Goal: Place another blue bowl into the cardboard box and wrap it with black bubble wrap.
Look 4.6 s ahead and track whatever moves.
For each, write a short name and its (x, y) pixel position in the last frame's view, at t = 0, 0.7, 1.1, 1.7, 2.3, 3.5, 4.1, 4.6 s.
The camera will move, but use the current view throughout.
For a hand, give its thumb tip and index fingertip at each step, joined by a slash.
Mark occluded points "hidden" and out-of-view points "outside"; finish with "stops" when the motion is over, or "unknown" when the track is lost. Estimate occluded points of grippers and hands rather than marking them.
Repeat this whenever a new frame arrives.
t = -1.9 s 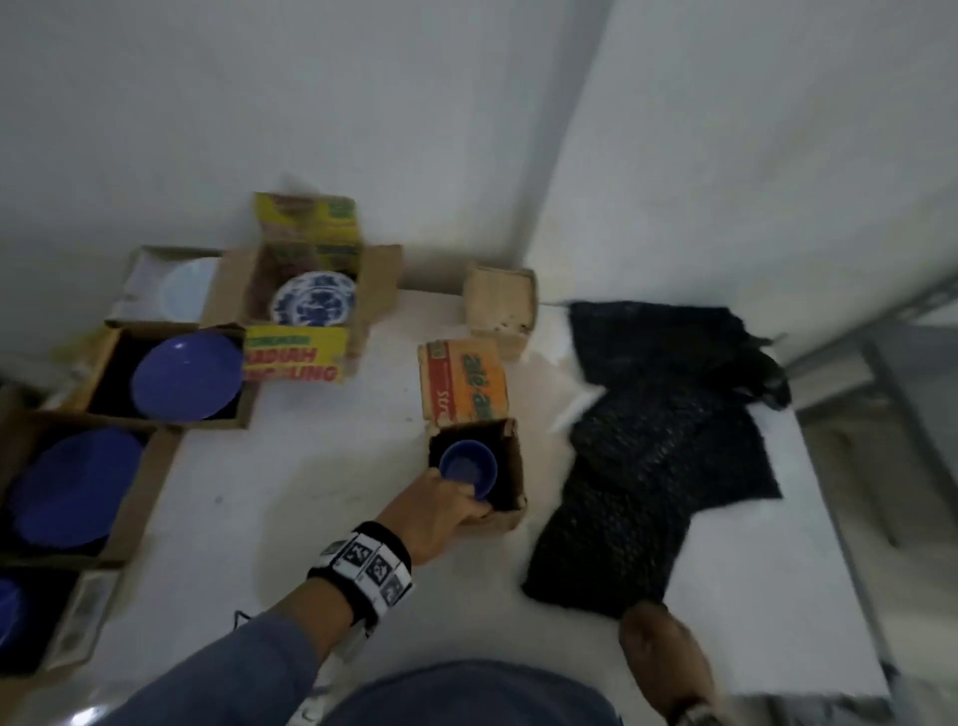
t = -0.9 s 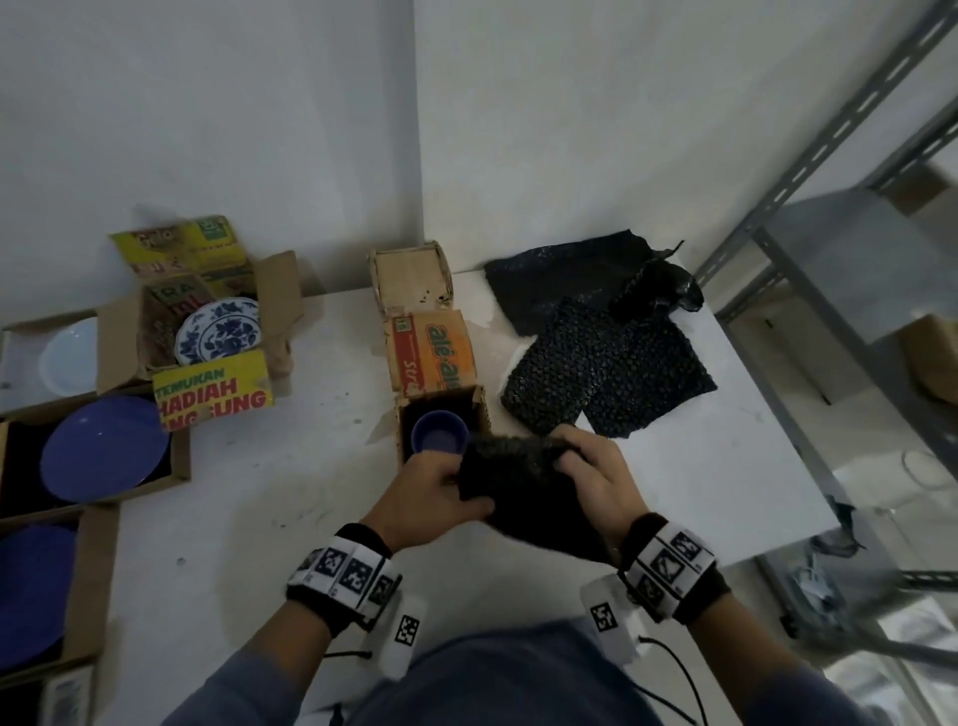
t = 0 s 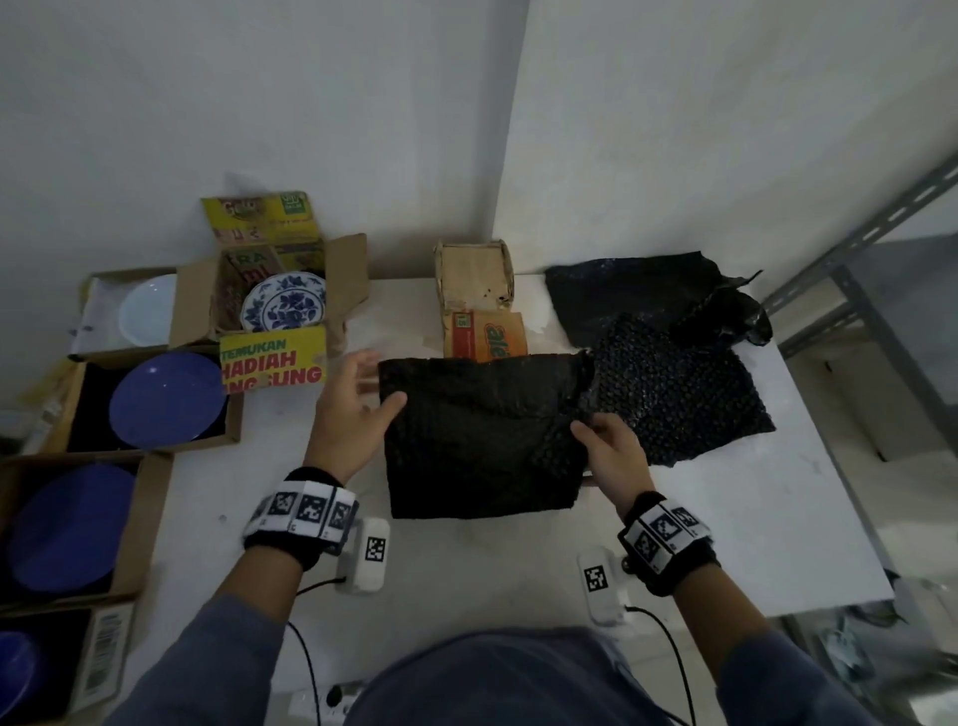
small cardboard box with orange printed flap: (484, 338) (484, 338) (484, 338) (484, 338) (453, 453) (448, 469) (457, 463) (458, 459)
black bubble wrap sheet: (485, 434) (486, 433) (491, 423) (490, 423) (475, 429) (472, 466) stops
left hand: (401, 394)/(386, 361) (464, 470)/(469, 423) (463, 447)/(466, 429) (479, 438)/(488, 404) (506, 499)/(516, 499) (463, 488)/(467, 443) (465, 482)/(466, 452) (460, 487)/(463, 449)
right hand: (573, 424)/(577, 428) (522, 468)/(517, 413) (511, 455)/(514, 420) (509, 447)/(506, 418) (541, 463)/(523, 469) (474, 482)/(488, 471) (478, 488)/(493, 473) (484, 485)/(488, 460)

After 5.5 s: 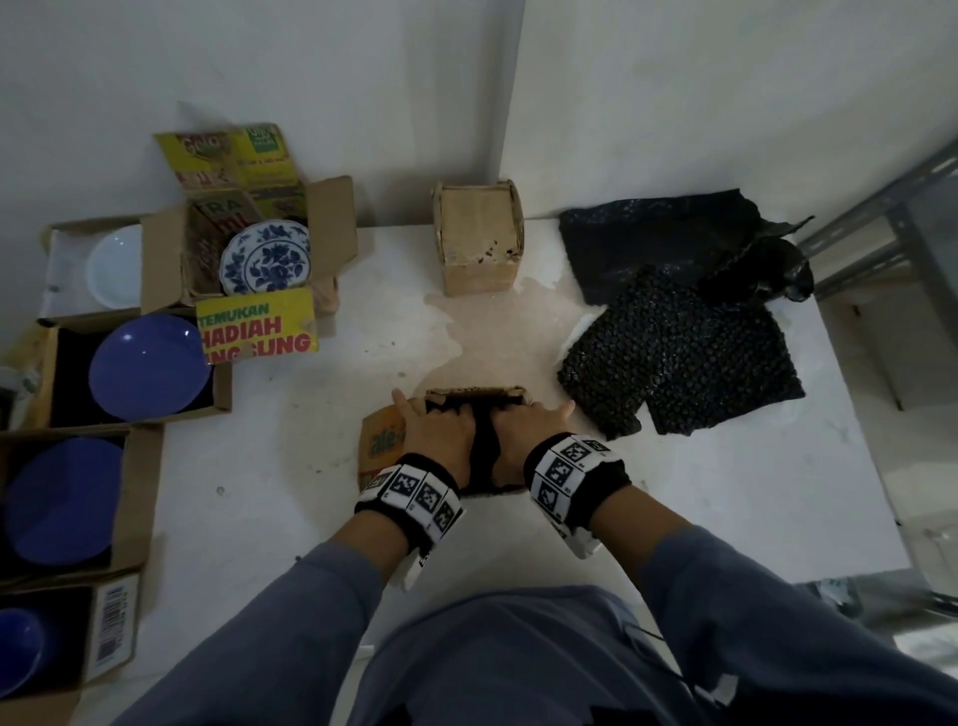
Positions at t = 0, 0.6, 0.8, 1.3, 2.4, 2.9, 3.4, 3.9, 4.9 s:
small cardboard box with orange printed flap: (472, 440) (467, 444) (471, 443) (468, 442) (470, 442) (477, 447) (471, 450) (464, 463) (461, 494)
black bubble wrap sheet: (484, 439) (481, 448) (480, 448) (482, 448) (486, 446) (498, 453) (494, 458) (468, 464) (482, 515)
left hand: (466, 457)/(463, 416) (454, 464)/(477, 401) (464, 465)/(481, 407) (467, 462)/(473, 414) (468, 461)/(469, 417) (497, 473)/(480, 424) (491, 480)/(488, 427) (420, 510)/(444, 514) (396, 451)/(419, 439)
right hand: (488, 470)/(496, 434) (508, 450)/(496, 417) (507, 459)/(500, 429) (506, 444)/(498, 414) (503, 446)/(502, 432) (507, 472)/(499, 440) (512, 459)/(513, 439) (500, 520)/(497, 489) (492, 430)/(488, 423)

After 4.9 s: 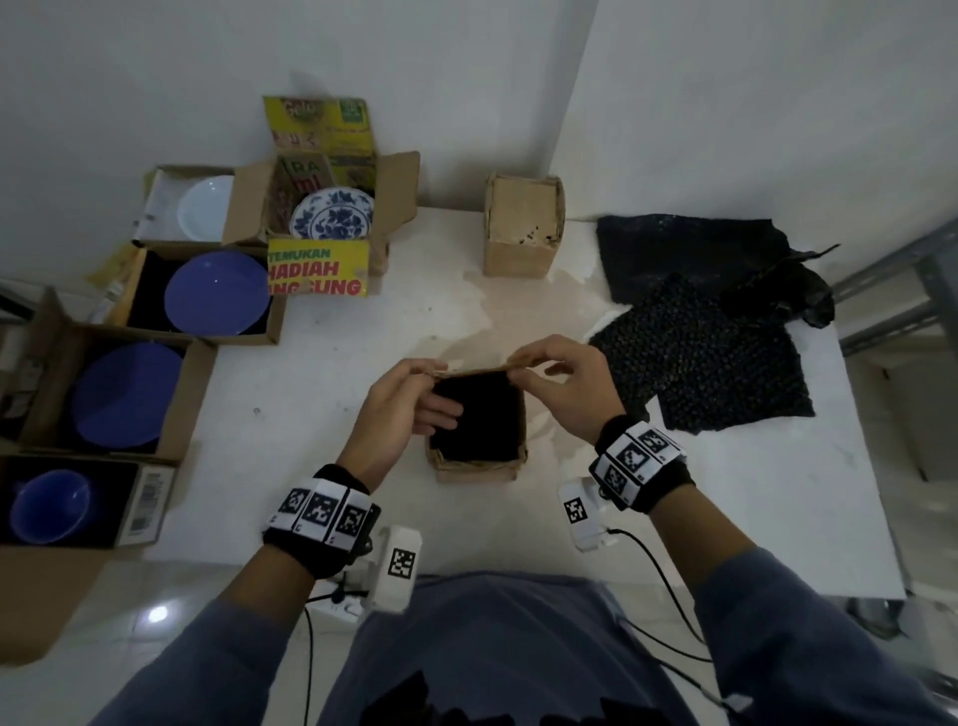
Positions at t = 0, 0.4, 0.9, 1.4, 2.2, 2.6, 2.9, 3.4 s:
small cardboard box with orange printed flap: (477, 422) (478, 427) (478, 435) (479, 433) (489, 412) (489, 376) (460, 335) (446, 255)
left hand: (427, 374)/(447, 369) (487, 457)/(423, 409) (477, 491)/(427, 478) (474, 476)/(427, 480) (505, 464)/(438, 378) (503, 426)/(446, 344) (493, 387)/(471, 309) (454, 304)/(456, 225)
right hand: (513, 373)/(511, 364) (516, 432)/(513, 420) (522, 475)/(506, 440) (521, 485)/(506, 441) (513, 463)/(510, 417) (511, 422)/(507, 362) (506, 326)/(498, 285) (532, 261)/(517, 206)

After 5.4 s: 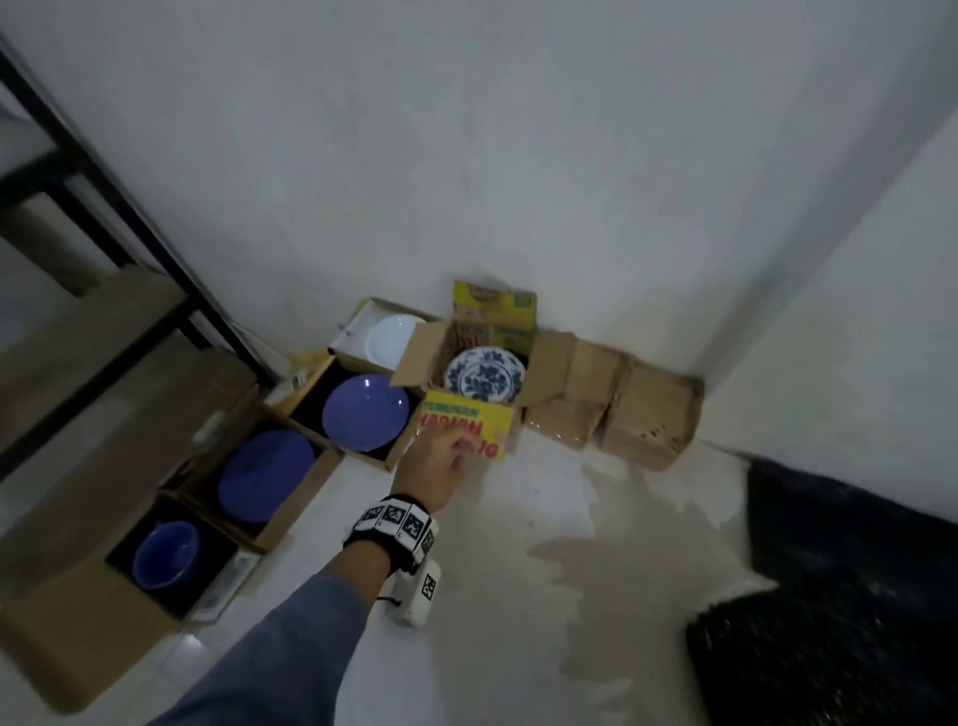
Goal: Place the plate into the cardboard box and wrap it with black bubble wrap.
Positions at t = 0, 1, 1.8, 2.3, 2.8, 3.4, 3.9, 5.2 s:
cardboard box with yellow printed flaps: hidden hidden (597, 580) (612, 595) (621, 605) stops
blue and white patterned plate: hidden hidden (598, 586) (615, 597) (624, 603) stops
long ragged black bubble wrap piece: (771, 659) (771, 659) (771, 659) (797, 658) (817, 687) (834, 716) outside outside
square black bubble wrap sheet: (891, 681) (891, 681) (891, 681) (891, 681) (891, 681) (891, 681) outside (936, 616)

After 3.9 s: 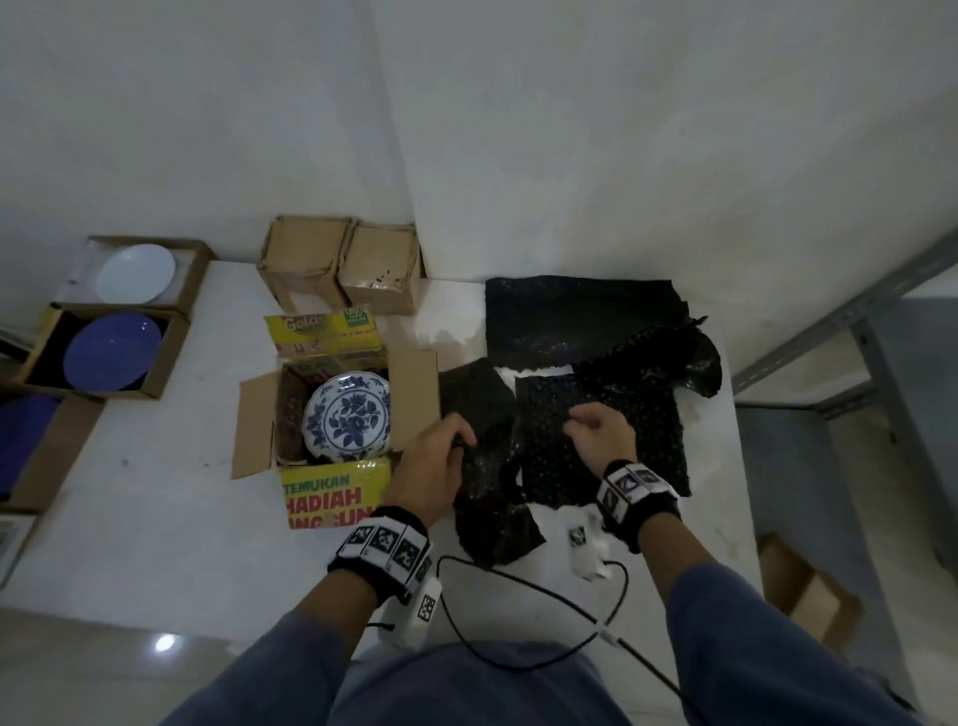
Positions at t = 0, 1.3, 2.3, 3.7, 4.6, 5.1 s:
cardboard box with yellow printed flaps: (337, 418) (337, 418) (337, 418) (337, 418) (317, 422) (321, 447)
long ragged black bubble wrap piece: (488, 454) (529, 466) stops
square black bubble wrap sheet: (602, 437) (563, 339) (368, 428) (377, 407) (366, 410) (368, 429)
left hand: (455, 451)/(474, 433) (489, 354)/(492, 347) (238, 439)/(239, 407) (309, 443)/(335, 380) (288, 455)/(304, 450) (305, 458)/(320, 456)
right hand: (562, 423)/(565, 413) (628, 358)/(626, 359) (381, 394)/(393, 402) (364, 436)/(355, 375) (344, 433)/(344, 418) (344, 447)/(345, 444)

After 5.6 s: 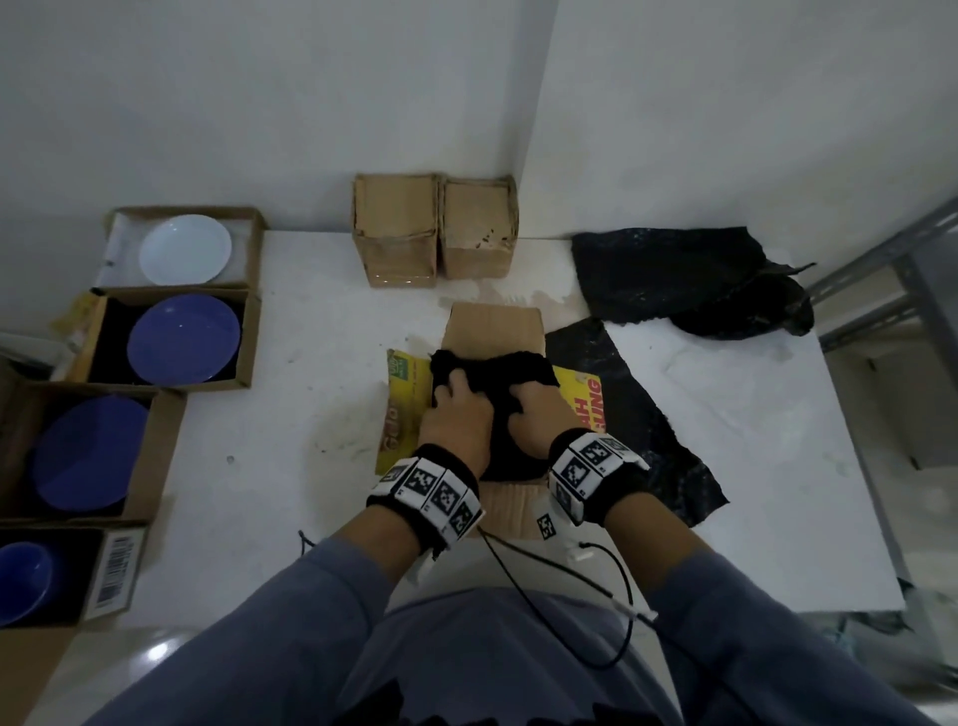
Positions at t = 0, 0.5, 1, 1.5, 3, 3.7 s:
cardboard box with yellow printed flaps: (493, 415) (491, 411) (478, 408) (476, 404) (486, 413) (486, 413)
left hand: (471, 434)/(471, 404) (446, 455)/(451, 440) (453, 483)/(432, 481) (454, 484)/(430, 490) (471, 410)/(460, 386) (472, 402)/(456, 373)
right hand: (518, 415)/(511, 409) (509, 418)/(507, 415) (447, 437)/(438, 387) (438, 425)/(452, 421) (487, 415)/(505, 385) (480, 408)/(494, 392)

